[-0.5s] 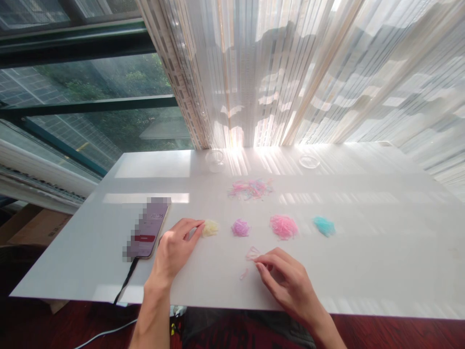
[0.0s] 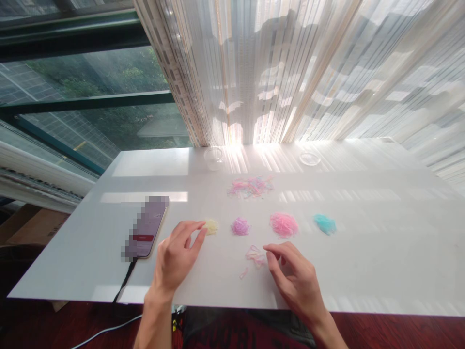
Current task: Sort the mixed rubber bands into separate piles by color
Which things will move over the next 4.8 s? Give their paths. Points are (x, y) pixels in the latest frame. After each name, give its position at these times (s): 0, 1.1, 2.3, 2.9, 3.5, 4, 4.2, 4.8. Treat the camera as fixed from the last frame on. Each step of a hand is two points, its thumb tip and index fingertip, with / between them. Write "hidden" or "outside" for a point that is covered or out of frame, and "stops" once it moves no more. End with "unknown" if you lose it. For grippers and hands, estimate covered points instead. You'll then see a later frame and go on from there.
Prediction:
pink rubber band: hidden hidden (256, 259) (299, 228) (297, 227) hidden hidden hidden
left hand: (206, 231)/(207, 227) (248, 262)/(251, 264) (243, 259)/(247, 260) (246, 262)/(248, 263) (246, 261)/(249, 263) (249, 254)/(251, 250) (249, 253)/(251, 252) (248, 254)/(252, 255)
right hand: (270, 253)/(263, 252) (259, 264)/(253, 264) (262, 259)/(259, 261) (300, 228)/(300, 232) (301, 229)/(300, 231) (278, 251)/(275, 249) (265, 260)/(264, 253) (266, 255)/(261, 253)

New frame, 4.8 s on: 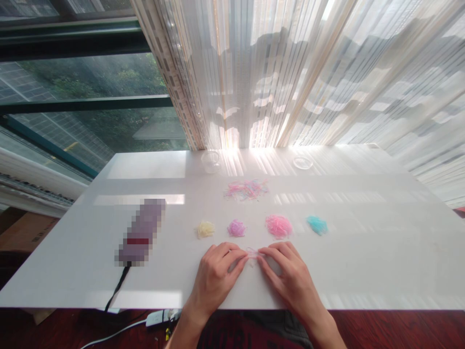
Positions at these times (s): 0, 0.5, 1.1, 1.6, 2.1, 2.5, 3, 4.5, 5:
yellow rubber band: hidden hidden hidden hidden hidden hidden (246, 263) (200, 224) hidden
left hand: (245, 256)/(248, 257) (245, 258)/(248, 258) (241, 260)/(246, 261) (246, 264)/(251, 261) (245, 265)/(246, 268) (236, 271)/(237, 269) (242, 268)/(246, 265) (197, 224)/(199, 225) (199, 231)/(201, 228)
right hand: (262, 257)/(257, 255) (257, 260)/(251, 258) (258, 261)/(252, 260) (258, 264)/(250, 262) (260, 264)/(253, 263) (258, 266)/(250, 266) (258, 266)/(250, 265) (253, 265)/(249, 267) (253, 264)/(250, 267)

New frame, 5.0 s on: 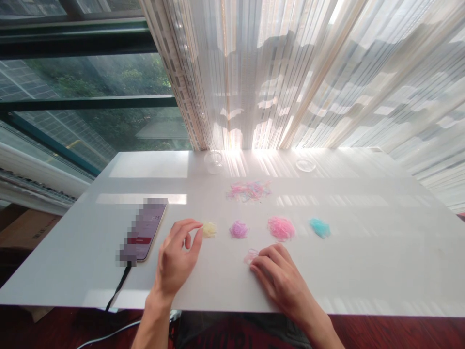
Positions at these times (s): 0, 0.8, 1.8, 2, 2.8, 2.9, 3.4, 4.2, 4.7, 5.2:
yellow rubber band: hidden hidden hidden hidden hidden hidden hidden (251, 263) (249, 264) (203, 228)
left hand: (202, 232)/(204, 229) (247, 267)/(252, 266) (246, 266)/(251, 265) (245, 266)/(251, 266) (246, 266)/(250, 267) (247, 268)/(250, 267) (247, 269)/(251, 271) (244, 268)/(248, 267) (242, 268)/(246, 270) (197, 231)/(199, 230)

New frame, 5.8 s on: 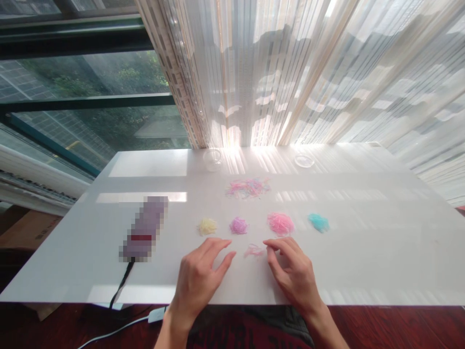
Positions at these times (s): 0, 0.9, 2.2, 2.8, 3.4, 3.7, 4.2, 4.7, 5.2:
left hand: (228, 249)/(228, 242) (248, 254)/(252, 255) (246, 256)/(249, 254) stops
right hand: (270, 248)/(263, 247) (260, 256)/(253, 253) (262, 255)/(257, 253) (259, 257)/(255, 252) (261, 255)/(256, 255) (262, 255)/(257, 256) (262, 255)/(258, 257) (262, 253)/(259, 256) (264, 251)/(261, 255)

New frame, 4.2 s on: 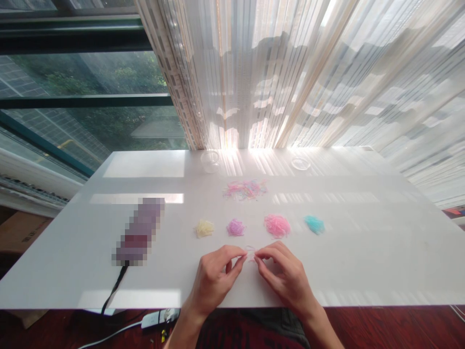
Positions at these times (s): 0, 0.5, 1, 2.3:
pink rubber band: hidden hidden (254, 254) (288, 230)
right hand: (260, 256)/(256, 258) (260, 255)/(257, 258) (262, 253)/(259, 256) (290, 232)/(289, 231)

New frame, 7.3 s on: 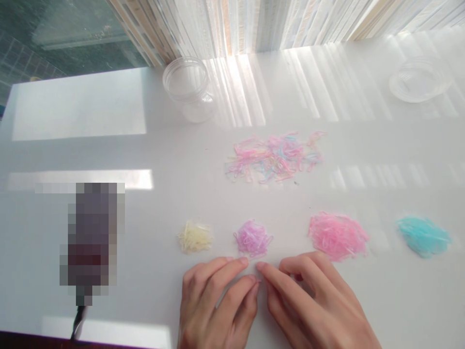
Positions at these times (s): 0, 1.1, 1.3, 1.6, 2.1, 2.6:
pink rubber band: hidden (265, 262) (265, 262) (262, 262) (338, 281) (340, 274)
left hand: (242, 278)/(252, 281) (248, 284)/(258, 291) (244, 280)/(255, 288) (245, 283)/(256, 290) stops
right hand: (278, 278)/(263, 270) (289, 273)/(284, 279) (309, 281)/(299, 280) (284, 266)/(272, 276) (349, 288)/(344, 293) (371, 289)/(355, 287)

